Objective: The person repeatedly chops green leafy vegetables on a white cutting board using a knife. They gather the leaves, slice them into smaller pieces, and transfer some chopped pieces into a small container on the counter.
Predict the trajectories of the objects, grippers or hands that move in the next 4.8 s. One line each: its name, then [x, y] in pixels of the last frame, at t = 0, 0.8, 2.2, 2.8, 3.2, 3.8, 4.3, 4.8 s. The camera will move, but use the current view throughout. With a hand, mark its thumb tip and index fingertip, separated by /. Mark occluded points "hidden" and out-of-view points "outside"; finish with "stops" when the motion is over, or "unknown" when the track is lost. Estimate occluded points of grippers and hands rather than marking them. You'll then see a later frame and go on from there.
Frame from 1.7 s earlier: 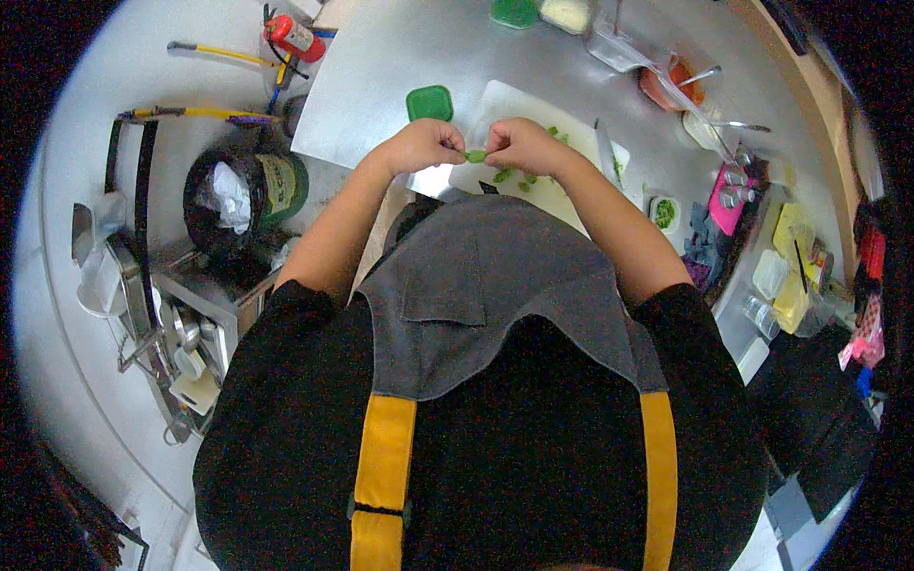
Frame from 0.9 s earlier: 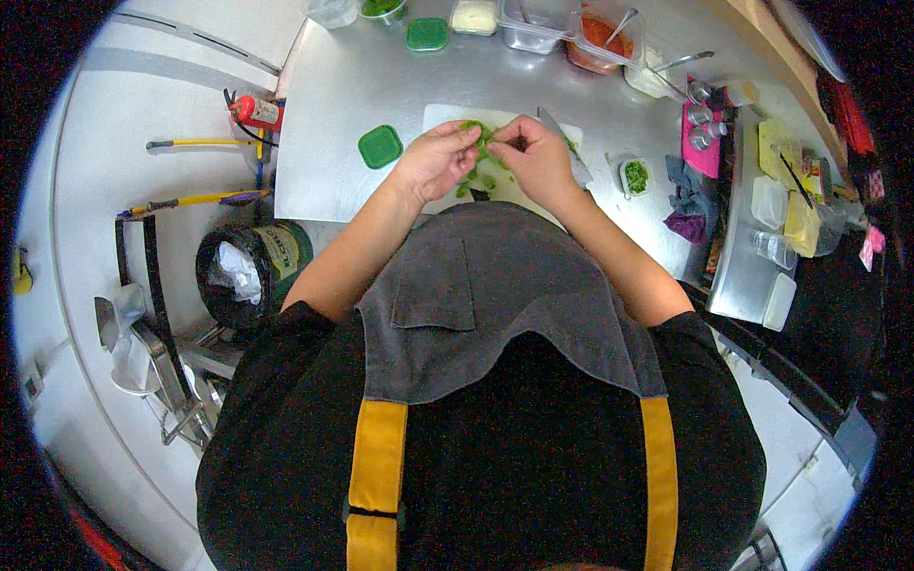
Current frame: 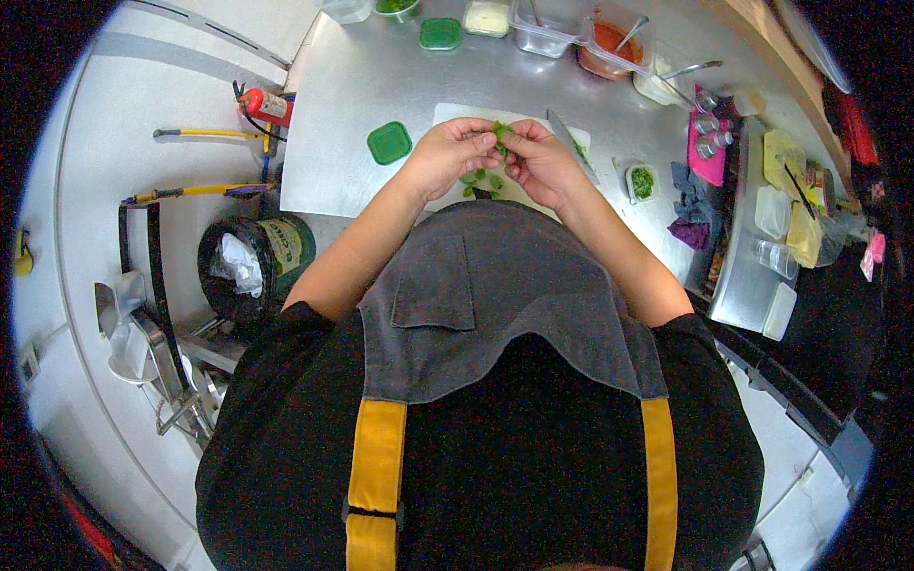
bunch of green leaves: [501, 137] [493, 140] [494, 142] [495, 144] [501, 139] [421, 171] [403, 191] [405, 194]
left hand: [489, 134]/[496, 129] [490, 139]/[497, 134] [493, 139]/[489, 133] [486, 131]/[486, 133] [498, 134]/[496, 132] [417, 165]/[415, 165] [398, 186]/[399, 185] [398, 188]/[400, 188]
right hand: [503, 130]/[509, 132] [508, 138]/[509, 134] [507, 135]/[501, 140] [505, 137]/[503, 141] [506, 131]/[504, 132] [513, 174]/[521, 171] [508, 186]/[512, 182] [506, 183]/[510, 179]

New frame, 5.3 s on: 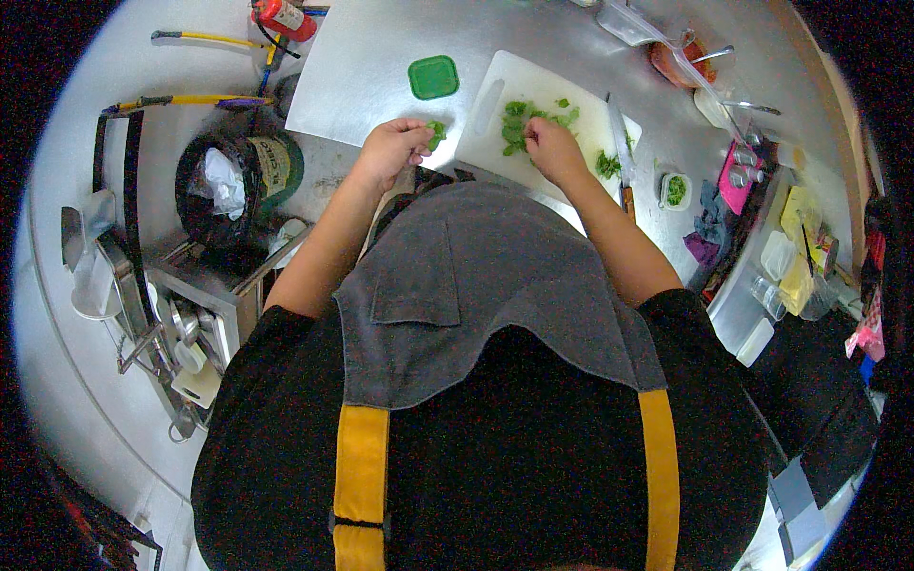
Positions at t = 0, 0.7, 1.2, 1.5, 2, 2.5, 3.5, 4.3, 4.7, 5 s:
bunch of green leaves: [434, 134] [463, 137] [503, 125] [503, 135] [451, 145] [444, 142] [465, 132] [543, 121] stops
left hand: [429, 129]/[429, 131] [458, 133]/[460, 134] [500, 127]/[496, 126] [499, 138]/[496, 140] [448, 144]/[447, 145] [441, 142]/[440, 142] [460, 132]/[462, 134] [539, 122]/[535, 121] [540, 115]/[535, 118] [538, 110]/[540, 113]
right hand: [530, 139]/[531, 137] [509, 127]/[514, 123] [511, 124]/[512, 122] [509, 137]/[509, 136] [557, 133]/[567, 112] [551, 131]/[552, 123] [525, 118]/[532, 117] [549, 119]/[561, 121] [555, 118]/[567, 122] [553, 119]/[556, 116]

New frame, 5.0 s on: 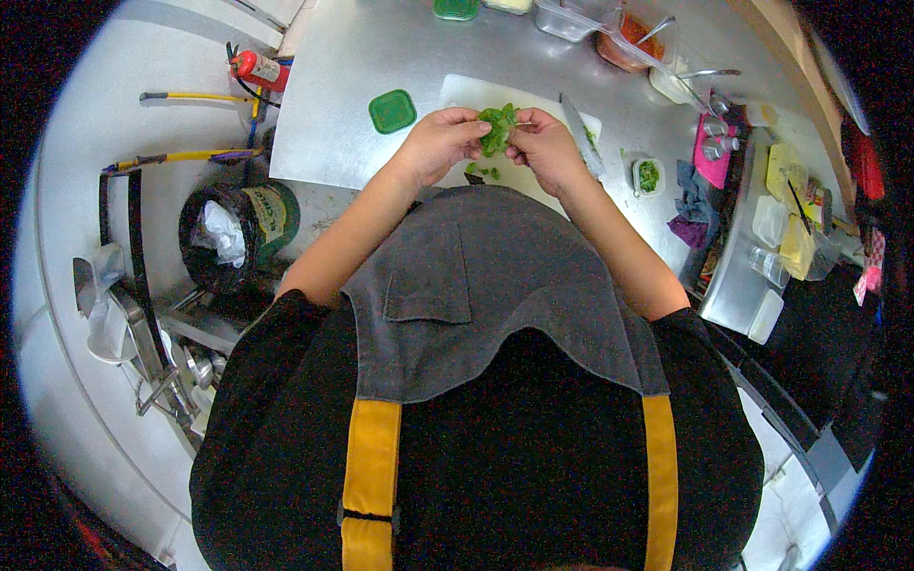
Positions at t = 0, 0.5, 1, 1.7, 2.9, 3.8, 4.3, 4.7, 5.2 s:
chef's knife with wooden handle: [587, 148] [587, 148] [587, 148] [587, 148] [587, 148] [587, 148] [589, 162] [579, 161] [562, 165]
bunch of green leaves: [496, 130] [493, 128] [485, 129] [403, 160] [516, 159] [535, 158] stops
left hand: [485, 123]/[488, 126] [487, 123]/[489, 121] [480, 122]/[482, 122] [400, 158]/[404, 157] [515, 155]/[513, 162] [530, 150]/[531, 147] stops
right hand: [503, 129]/[507, 126] [504, 127]/[498, 130] [499, 130]/[495, 130] [510, 159]/[507, 143] [519, 161]/[519, 156] [541, 158]/[538, 150] [591, 196]/[600, 183] [578, 196]/[583, 185] [559, 200]/[562, 199]

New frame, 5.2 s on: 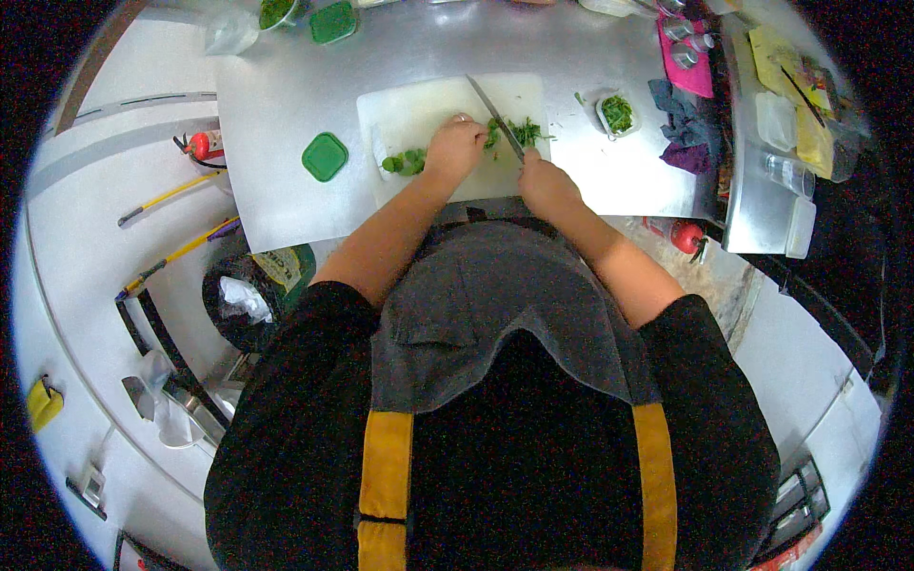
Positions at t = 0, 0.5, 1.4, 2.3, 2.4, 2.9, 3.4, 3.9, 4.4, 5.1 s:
chef's knife with wooden handle: [511, 140] [502, 145] [495, 145] [491, 137] [491, 140] [489, 136] [488, 139] stops
small pile of loose green leaves: [404, 163] [404, 163] [404, 163] [404, 163] [404, 163] [404, 163] [404, 163] [404, 163] [404, 163] [434, 174]
left hand: [482, 137]/[482, 133] [481, 138]/[479, 135] [478, 146]/[476, 140] [476, 137]/[472, 133] [475, 138]/[471, 135] [472, 143]/[470, 140] [470, 138]/[468, 136] [472, 139]/[468, 139] [469, 141]/[467, 139] [430, 134]/[429, 131]
right hand: [527, 174]/[532, 170] [517, 176]/[523, 171] [509, 178]/[515, 172] [505, 172]/[511, 166] [506, 175]/[512, 171] [504, 174]/[510, 167] [505, 174]/[511, 169] [505, 174]/[510, 168] [504, 171]/[510, 165] [498, 169]/[505, 165]

